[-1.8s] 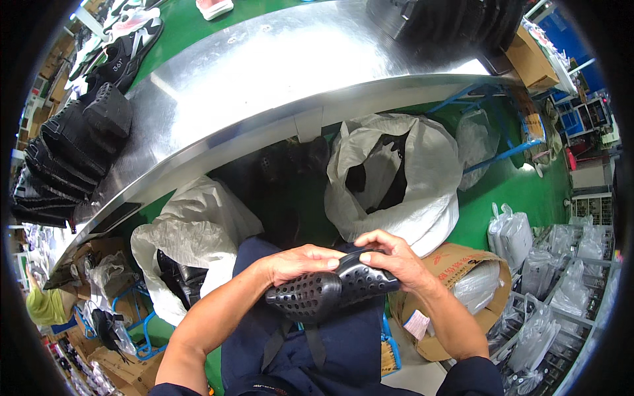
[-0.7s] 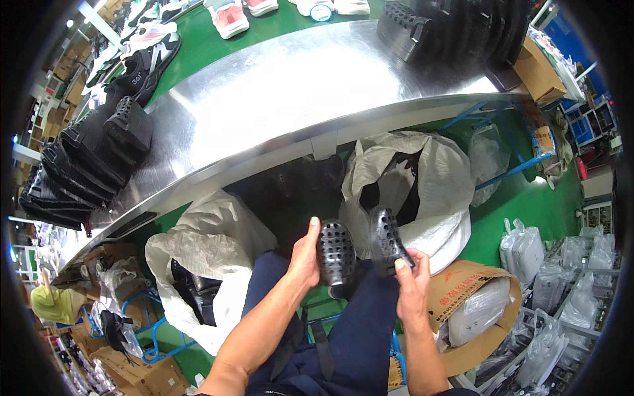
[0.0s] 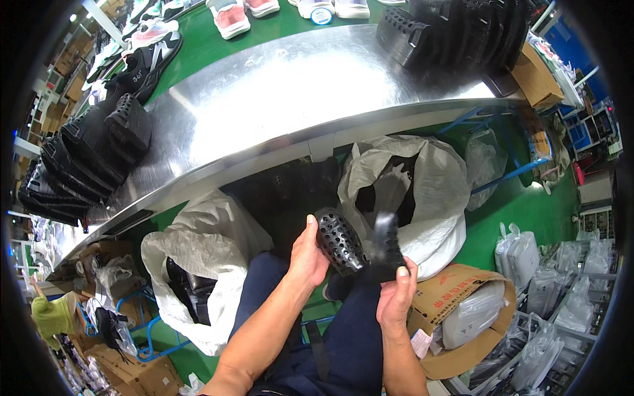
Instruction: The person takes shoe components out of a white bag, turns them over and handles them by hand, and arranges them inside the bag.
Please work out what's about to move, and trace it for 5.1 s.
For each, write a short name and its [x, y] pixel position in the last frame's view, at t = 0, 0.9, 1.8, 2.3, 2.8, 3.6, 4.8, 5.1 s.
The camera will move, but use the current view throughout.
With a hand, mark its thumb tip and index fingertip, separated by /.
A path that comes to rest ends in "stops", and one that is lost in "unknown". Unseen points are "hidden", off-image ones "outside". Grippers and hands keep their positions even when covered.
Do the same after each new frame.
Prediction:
black perforated shoe insert: [340, 241] [341, 239] [395, 204] [377, 196] hidden hidden hidden hidden
black perforated shoe insert: [386, 246] [352, 247] [395, 206] [376, 197] [379, 208] stops
left hand: [309, 216]/[330, 219] [339, 231]/[342, 228] [328, 233]/[326, 235] [337, 245]/[332, 243] [373, 168]/[372, 154] [402, 172]/[394, 176] [414, 180]/[419, 187] [414, 171]/[416, 182]
right hand: [403, 269]/[400, 257] [354, 268]/[370, 254] [390, 212]/[404, 210] [378, 202]/[387, 199] [427, 173]/[437, 165] [415, 198]/[416, 186] [438, 190]/[437, 188] [418, 190]/[429, 184]

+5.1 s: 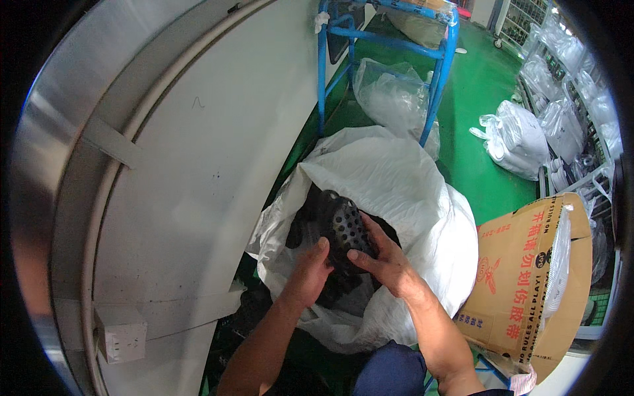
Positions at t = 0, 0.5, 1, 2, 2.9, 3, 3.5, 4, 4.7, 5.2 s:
black perforated shoe insert: [328, 218] [287, 222] [288, 220] [313, 221] hidden hidden hidden hidden hidden hidden
black perforated shoe insert: [348, 232] [345, 261] [344, 265] hidden hidden hidden hidden hidden hidden hidden
black perforated shoe insert: hidden hidden hidden hidden hidden [331, 228] [326, 226] [279, 244] [311, 237] [337, 238]
left hand: [321, 235]/[342, 232] [280, 222]/[289, 221] [277, 222]/[285, 211] [296, 234]/[309, 221] [295, 242]/[300, 242] [299, 243]/[304, 242] [306, 250]/[302, 243] [246, 230]/[258, 223] [266, 225]/[289, 215] [283, 229]/[297, 230]
right hand: [350, 253]/[358, 217] [356, 268]/[367, 257] [356, 275]/[363, 259] [337, 252]/[346, 222] [342, 230]/[343, 209] [340, 215]/[339, 197] [347, 232]/[346, 218] [321, 228]/[331, 212] [329, 248]/[340, 227] [345, 265]/[350, 236]

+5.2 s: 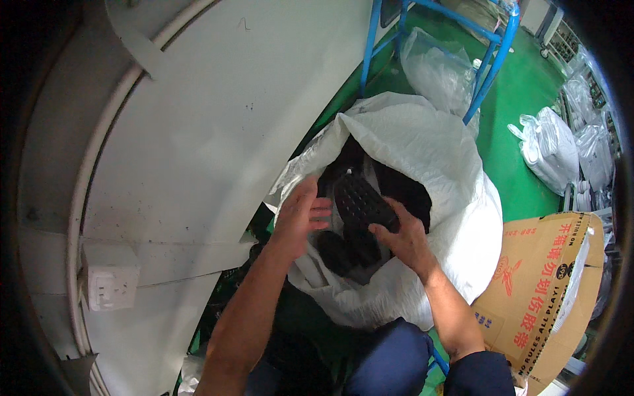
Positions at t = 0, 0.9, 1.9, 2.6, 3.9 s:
black perforated shoe insert: [363, 205] [334, 253] stops
black perforated shoe insert: hidden [322, 190] [315, 191] [324, 210] [350, 190]
black perforated shoe insert: hidden hidden hidden [369, 200] [356, 194]
left hand: [311, 183]/[325, 187] [325, 218]/[324, 219] [283, 212]/[265, 198] [306, 179]/[315, 178] [338, 190]/[348, 186]
right hand: [370, 234]/[380, 204] [340, 278]/[348, 245] [316, 211]/[315, 202] [371, 227]/[378, 211] [364, 227]/[377, 194]

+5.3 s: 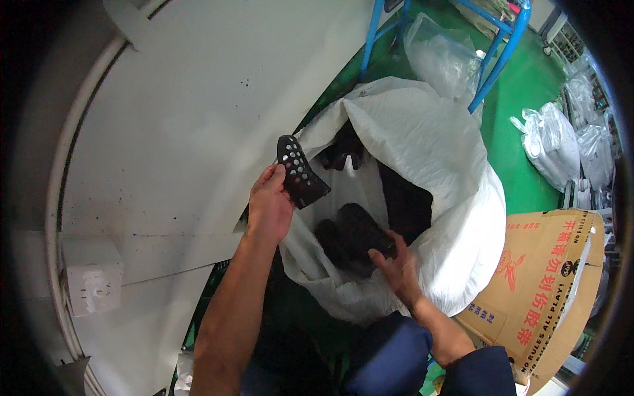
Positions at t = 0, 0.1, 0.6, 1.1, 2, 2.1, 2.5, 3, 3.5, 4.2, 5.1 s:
black perforated shoe insert: [300, 173] [302, 174] [323, 177] [330, 232] hidden hidden hidden hidden hidden hidden hidden
black perforated shoe insert: [365, 230] [352, 237] [360, 232] [364, 231] hidden hidden hidden hidden hidden hidden hidden
black perforated shoe insert: hidden hidden hidden hidden hidden [314, 171] [325, 181] [374, 198] [380, 242] [357, 224] hidden
left hand: [279, 165]/[284, 164] [281, 166]/[286, 165] [302, 170]/[313, 166] [346, 256]/[340, 230] [335, 245]/[327, 232] [323, 226]/[314, 208] [339, 208]/[332, 185] [331, 201]/[333, 192] [328, 264]/[338, 233] [332, 233]/[319, 215] [385, 192]/[373, 180]
right hand: [370, 255]/[385, 231] [360, 261]/[374, 236] [350, 237]/[365, 206] [374, 258]/[378, 242] [315, 151]/[315, 135] [326, 170]/[326, 156] [355, 195]/[353, 187] [375, 231]/[393, 209] [379, 268]/[398, 248] [365, 257]/[376, 231] [479, 221]/[491, 200]

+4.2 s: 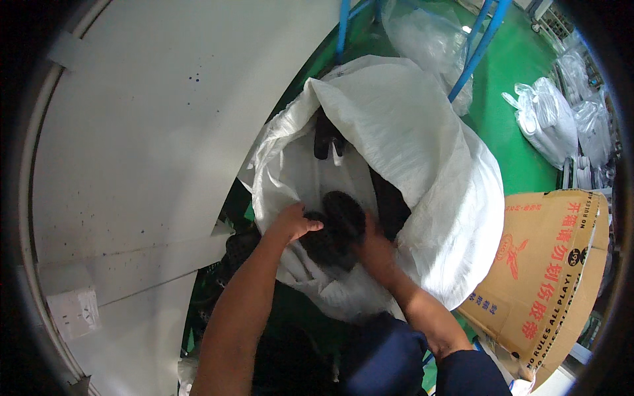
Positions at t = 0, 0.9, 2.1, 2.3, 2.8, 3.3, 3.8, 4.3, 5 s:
white woven bag: [376, 186] [389, 185] [380, 187] stops
black perforated shoe insert: [344, 215] hidden [345, 201] [345, 201] [345, 201] [345, 201] hidden hidden hidden
black perforated shoe insert: hidden hidden hidden hidden [373, 238] [259, 178] [280, 193] [275, 185] [327, 239]
black perforated shoe insert: hidden hidden hidden hidden [438, 229] [380, 207] [362, 207] [324, 223] [322, 233]
left hand: [319, 225]/[305, 207] [370, 179]/[358, 166] [379, 266]/[377, 258] [382, 276]/[379, 261] [366, 242]/[368, 217] [252, 189]/[252, 177] [265, 201]/[264, 188] [266, 196]/[269, 192] [282, 230]/[287, 205]
right hand: [356, 247]/[366, 219] [476, 205]/[489, 182] [413, 248]/[399, 228] [409, 247]/[394, 232] [461, 197]/[451, 200] [406, 203]/[389, 207] [390, 208]/[362, 219] [355, 223]/[327, 251] [347, 262]/[349, 222]

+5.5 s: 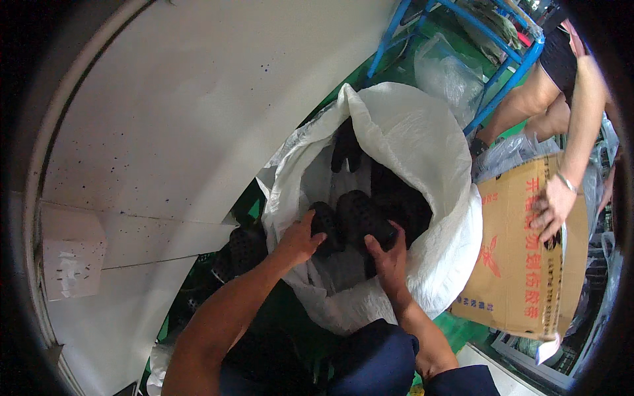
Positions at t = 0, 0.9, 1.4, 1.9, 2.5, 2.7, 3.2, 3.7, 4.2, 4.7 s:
white woven bag: [371, 208] [378, 209] [367, 211] [366, 210] [357, 205] stops
black perforated shoe insert: [325, 228] [330, 230] [310, 228] [316, 232] [311, 238] [311, 238] [307, 235] [307, 235] hidden hidden
black perforated shoe insert: hidden hidden hidden hidden hidden hidden [333, 178] [334, 180] [388, 161] [415, 190]
black perforated shoe insert: hidden hidden hidden hidden hidden hidden hidden hidden [357, 176] [342, 180]
left hand: [319, 234]/[310, 211] [318, 219]/[311, 199] [310, 218]/[307, 204] [320, 222]/[309, 199] [322, 225]/[308, 207] [318, 227]/[307, 211] [316, 218]/[305, 207] [306, 194]/[302, 194] [353, 194]/[352, 177] [334, 198]/[348, 154]
right hand: [364, 240]/[385, 222] [377, 285]/[377, 267] [407, 294]/[415, 289] [421, 232]/[443, 213] [375, 248]/[381, 209] [357, 239]/[360, 202] [343, 237]/[326, 215] [354, 184]/[357, 177] [381, 183]/[373, 178] [431, 212]/[407, 215]

